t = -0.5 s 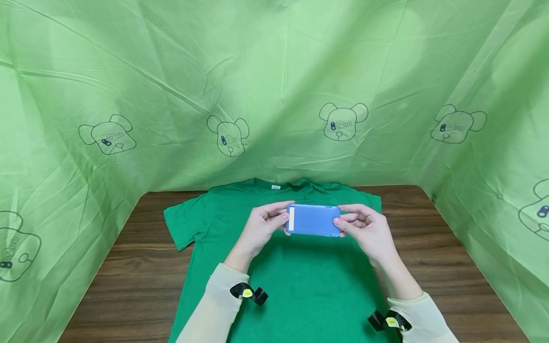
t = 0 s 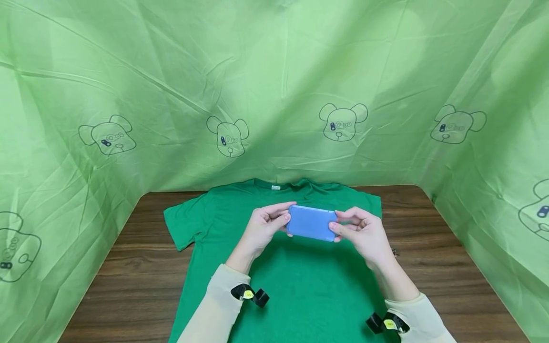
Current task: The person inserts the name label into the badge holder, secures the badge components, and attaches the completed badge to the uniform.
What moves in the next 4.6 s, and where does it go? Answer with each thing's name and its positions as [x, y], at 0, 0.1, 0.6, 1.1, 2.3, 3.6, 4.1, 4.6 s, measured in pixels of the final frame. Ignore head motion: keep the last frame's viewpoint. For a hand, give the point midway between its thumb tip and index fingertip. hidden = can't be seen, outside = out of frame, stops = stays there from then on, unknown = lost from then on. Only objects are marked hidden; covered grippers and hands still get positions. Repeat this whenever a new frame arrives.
metal badge clip with pin: [395, 252] [395, 252] [395, 252] [395, 252] [395, 252] [395, 252] [390, 245] [384, 234]
left hand: [292, 211] [292, 211] [293, 211] [297, 213] [310, 228] stops
right hand: [335, 224] [334, 224] [336, 224] [333, 221] [351, 217] [386, 243] [387, 241] [383, 231]

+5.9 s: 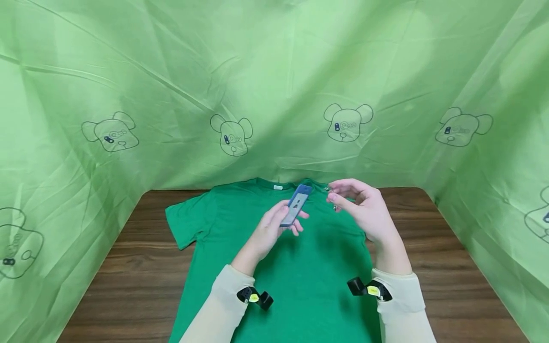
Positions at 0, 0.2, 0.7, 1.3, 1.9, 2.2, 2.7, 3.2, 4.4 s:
left hand: [295, 204] [290, 199] [292, 203] [297, 210] [297, 213] [297, 213] stops
right hand: [331, 192] [329, 193] [326, 192] [322, 190] [320, 191] [321, 191] [319, 198] [319, 197] [325, 195]

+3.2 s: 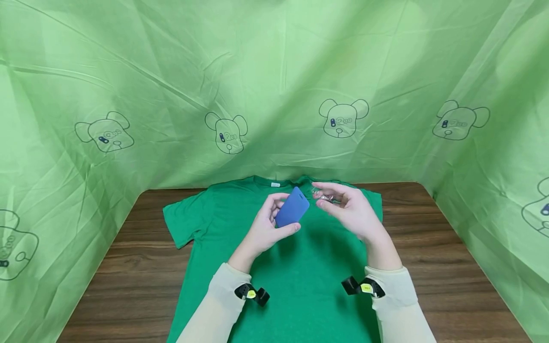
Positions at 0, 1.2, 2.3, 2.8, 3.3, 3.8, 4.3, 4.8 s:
blue badge holder with name card: [292, 209] [295, 211] [298, 213] [298, 213] [295, 213] [304, 216] stops
metal badge clip with pin: [324, 196] [325, 194] [325, 193] [321, 194] [314, 188] stops

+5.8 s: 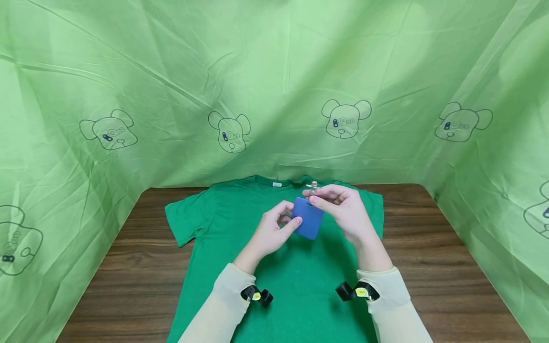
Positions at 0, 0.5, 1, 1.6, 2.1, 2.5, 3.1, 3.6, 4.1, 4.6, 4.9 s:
blue badge holder with name card: [307, 218] [308, 219] [304, 221] [300, 228] [293, 231] stops
metal badge clip with pin: [313, 188] [312, 190] [313, 200] [298, 205] [294, 204] stops
left hand: [300, 216] [301, 217] [292, 203] [294, 206] [290, 204] stops
right hand: [310, 197] [310, 200] [306, 201] [297, 211] [298, 207] stops

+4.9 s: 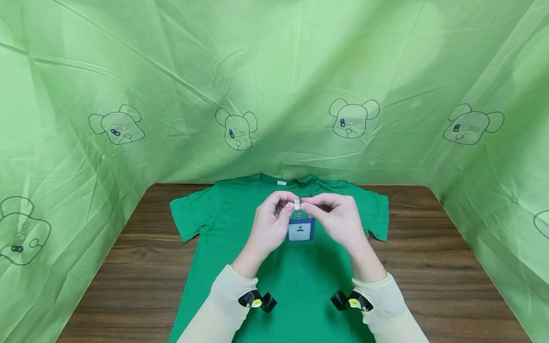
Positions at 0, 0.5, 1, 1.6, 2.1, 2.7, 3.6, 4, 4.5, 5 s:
blue badge holder with name card: [300, 230] [301, 230] [303, 230] [301, 228] [298, 226] [288, 232] [289, 222] [292, 219] [299, 216] [302, 216]
metal badge clip with pin: [297, 204] [298, 201] [299, 199] [298, 198] [299, 197] [288, 200] [294, 188] [297, 189] [302, 186] [305, 191]
left hand: [294, 203] [294, 199] [299, 201] [300, 200] [300, 201] [290, 200] [296, 189] [299, 188] [304, 186] [306, 190]
right hand: [302, 204] [302, 202] [304, 202] [303, 202] [304, 202] [317, 201] [318, 194] stops

